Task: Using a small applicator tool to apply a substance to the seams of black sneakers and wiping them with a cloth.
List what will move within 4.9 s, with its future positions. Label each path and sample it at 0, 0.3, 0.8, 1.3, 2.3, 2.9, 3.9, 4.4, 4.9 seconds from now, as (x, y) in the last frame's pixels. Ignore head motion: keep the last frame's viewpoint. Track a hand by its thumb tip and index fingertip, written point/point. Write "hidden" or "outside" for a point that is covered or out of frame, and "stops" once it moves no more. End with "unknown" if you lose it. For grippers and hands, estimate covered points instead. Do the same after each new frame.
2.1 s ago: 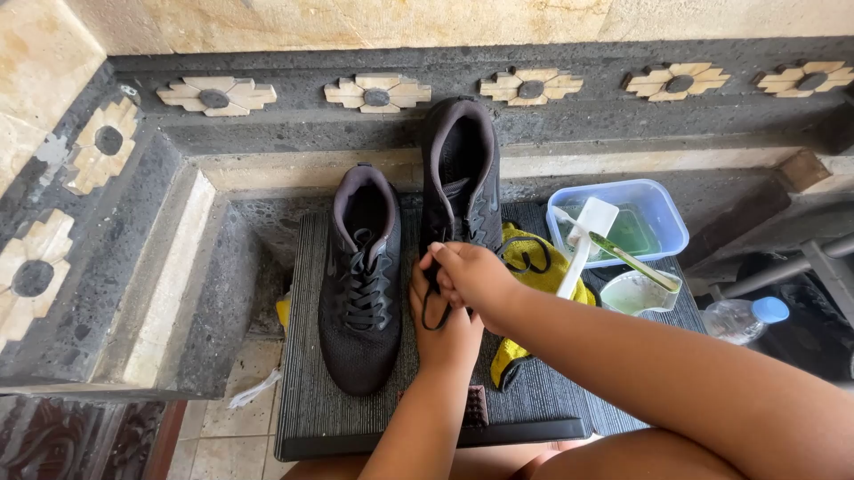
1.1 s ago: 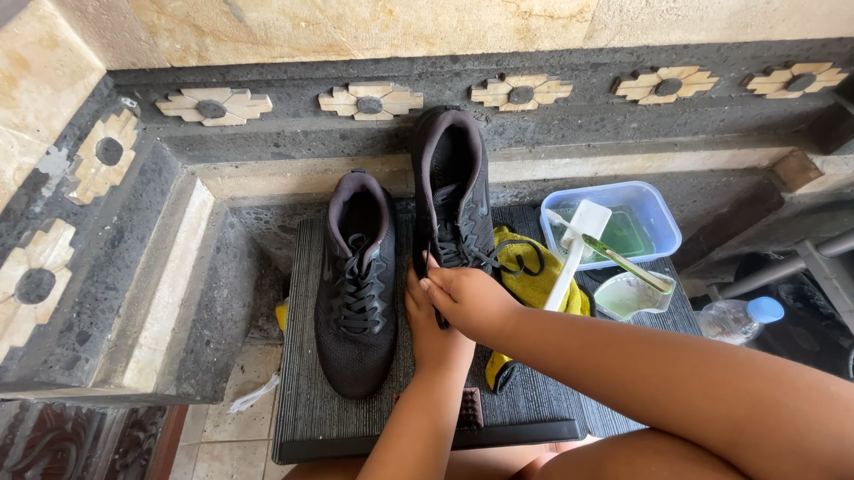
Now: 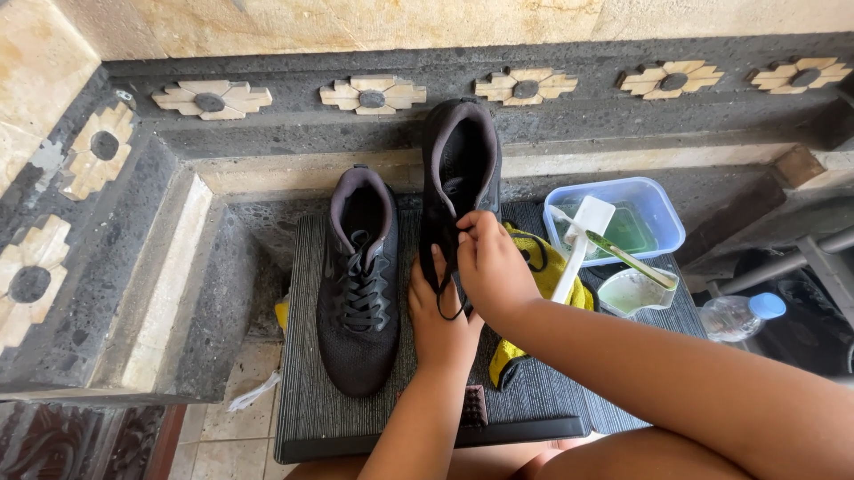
right hand: (467, 240)/(465, 229) (457, 242)/(460, 219) (453, 234)/(459, 216) (453, 232)/(451, 220) (451, 230)/(451, 220) (452, 227)/(449, 228) (458, 230)/(454, 225) (443, 235)/(451, 234) (452, 255)/(458, 232)

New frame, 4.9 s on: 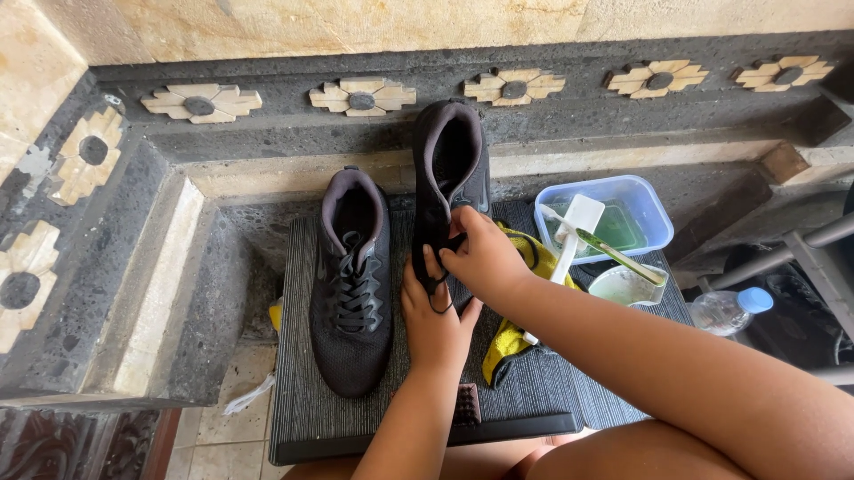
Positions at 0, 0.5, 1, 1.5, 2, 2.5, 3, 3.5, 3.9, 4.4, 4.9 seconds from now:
black shoelace: (443, 264) (451, 268) (470, 267) (468, 266) stops
right hand: (445, 254)/(451, 231) (474, 253)/(473, 240) (475, 252)/(485, 246) (467, 236)/(473, 242) (472, 243)/(472, 250) (470, 260)/(470, 267) (467, 254)/(475, 264) (467, 244)/(471, 249) (470, 298)/(476, 303) (473, 263)/(480, 265) (467, 244)/(472, 244)

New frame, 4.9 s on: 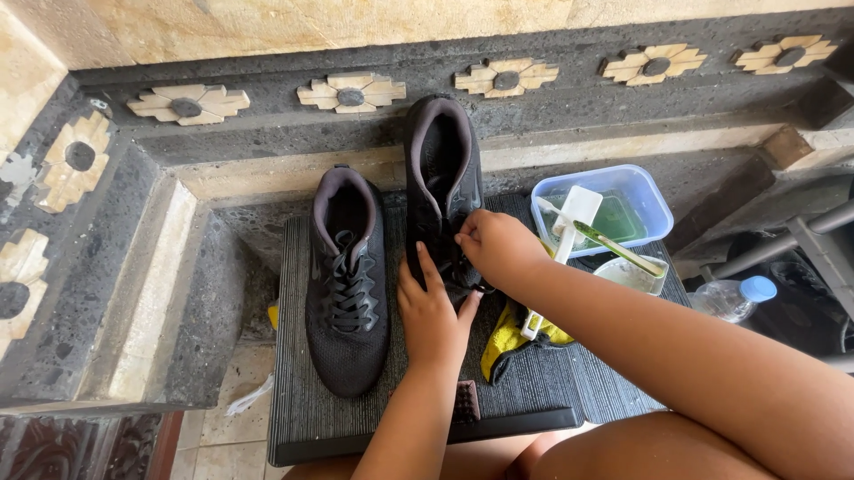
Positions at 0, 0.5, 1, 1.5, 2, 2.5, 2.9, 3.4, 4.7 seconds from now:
left hand: (476, 294)/(417, 246) (475, 295)/(416, 247) (460, 307)/(414, 245) (474, 301)/(417, 247) (474, 301)/(417, 246) (473, 298)/(416, 246) (464, 307)/(415, 244) (466, 299)/(415, 247) (478, 295)/(419, 243)
right hand: (462, 240)/(468, 239) (475, 278)/(481, 279) (469, 316)/(481, 321) (460, 241)/(473, 243) (475, 243)/(473, 249) (476, 290)/(482, 297) (478, 313)/(494, 323) (457, 302)/(487, 317) (496, 211)/(483, 220)

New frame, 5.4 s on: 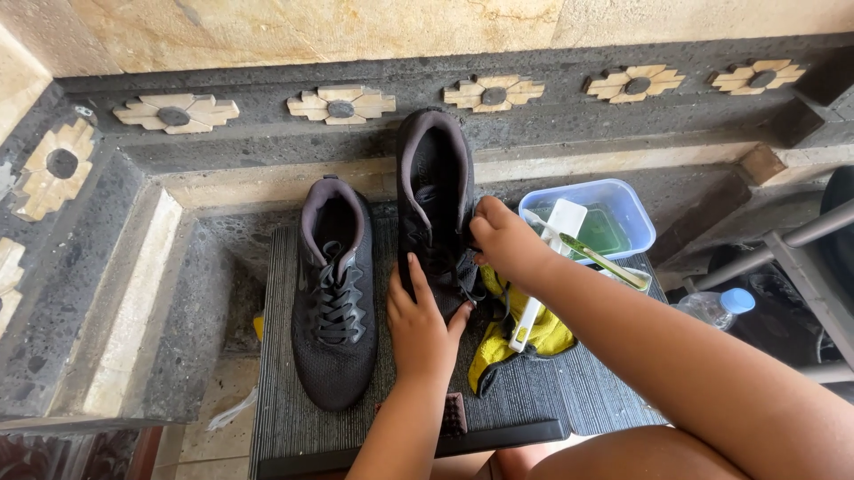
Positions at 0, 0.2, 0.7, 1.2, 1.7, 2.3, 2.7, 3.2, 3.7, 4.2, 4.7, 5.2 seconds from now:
black shoelace: (464, 264) (460, 266) (458, 267) (455, 266) (453, 265) (445, 262) (435, 254) (437, 248) (438, 243) (436, 256) (436, 252) (436, 248)
right hand: (477, 221)/(474, 225) (468, 234)/(470, 229) (467, 247)/(468, 234) (475, 250)/(473, 253) (458, 243)/(462, 243) (448, 254)/(461, 262) (428, 266)/(430, 250) (438, 251)/(441, 251) (437, 281)/(443, 272) (432, 279)/(451, 268) (433, 258)/(448, 258) (434, 274)/(453, 279)

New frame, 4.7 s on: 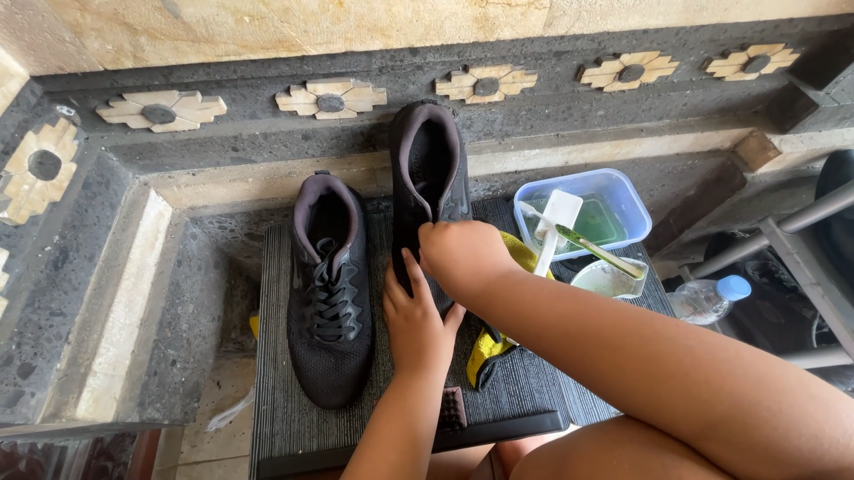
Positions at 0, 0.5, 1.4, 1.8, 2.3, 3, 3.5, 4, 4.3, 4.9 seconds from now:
black shoelace: (432, 247) (432, 243) (424, 253) (429, 241) (434, 253) (437, 253) (434, 263) (420, 281) (418, 282) (431, 255)
right hand: (428, 252)/(443, 252) (429, 268)/(449, 273) (416, 269)/(436, 264) (414, 262)/(437, 275) (411, 299)/(442, 305) (419, 296)/(435, 301) (422, 316)/(428, 306) (410, 273)/(443, 286) (405, 260)/(445, 293) (412, 286)/(439, 293)

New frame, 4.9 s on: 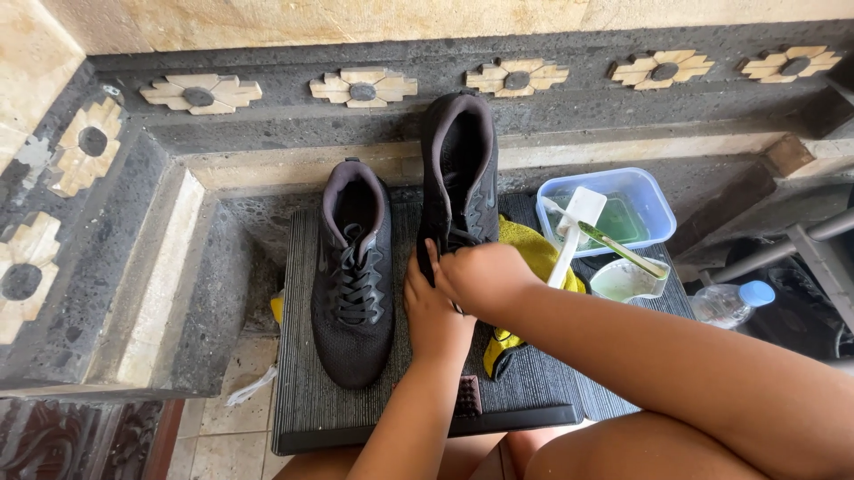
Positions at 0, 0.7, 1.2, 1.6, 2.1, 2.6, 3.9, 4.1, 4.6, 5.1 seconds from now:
black sneaker: (459, 200) (458, 201) (458, 202) (454, 211) (446, 223) (459, 174) (470, 188) stops
black shoelace: (452, 245) (446, 261) (434, 271) (351, 313) (351, 313) (429, 283) (461, 259) (459, 264) (424, 279) (409, 284)
left hand: (477, 287)/(425, 241) (450, 288)/(423, 241) (463, 282)/(425, 248) (367, 252)/(334, 241) (485, 275)/(423, 232) (483, 279)/(429, 231) (490, 279)/(434, 233) (486, 281)/(437, 233) (446, 253)/(423, 219) (428, 232)/(436, 223)
right hand: (434, 274)/(460, 283) (446, 314)/(458, 324) (422, 356)/(456, 340) (278, 105)/(283, 123) (360, 118)/(388, 149) (456, 231)/(449, 227) (460, 226)/(452, 228) (457, 234)/(449, 236) (472, 237)/(470, 222) (452, 234)/(459, 219)

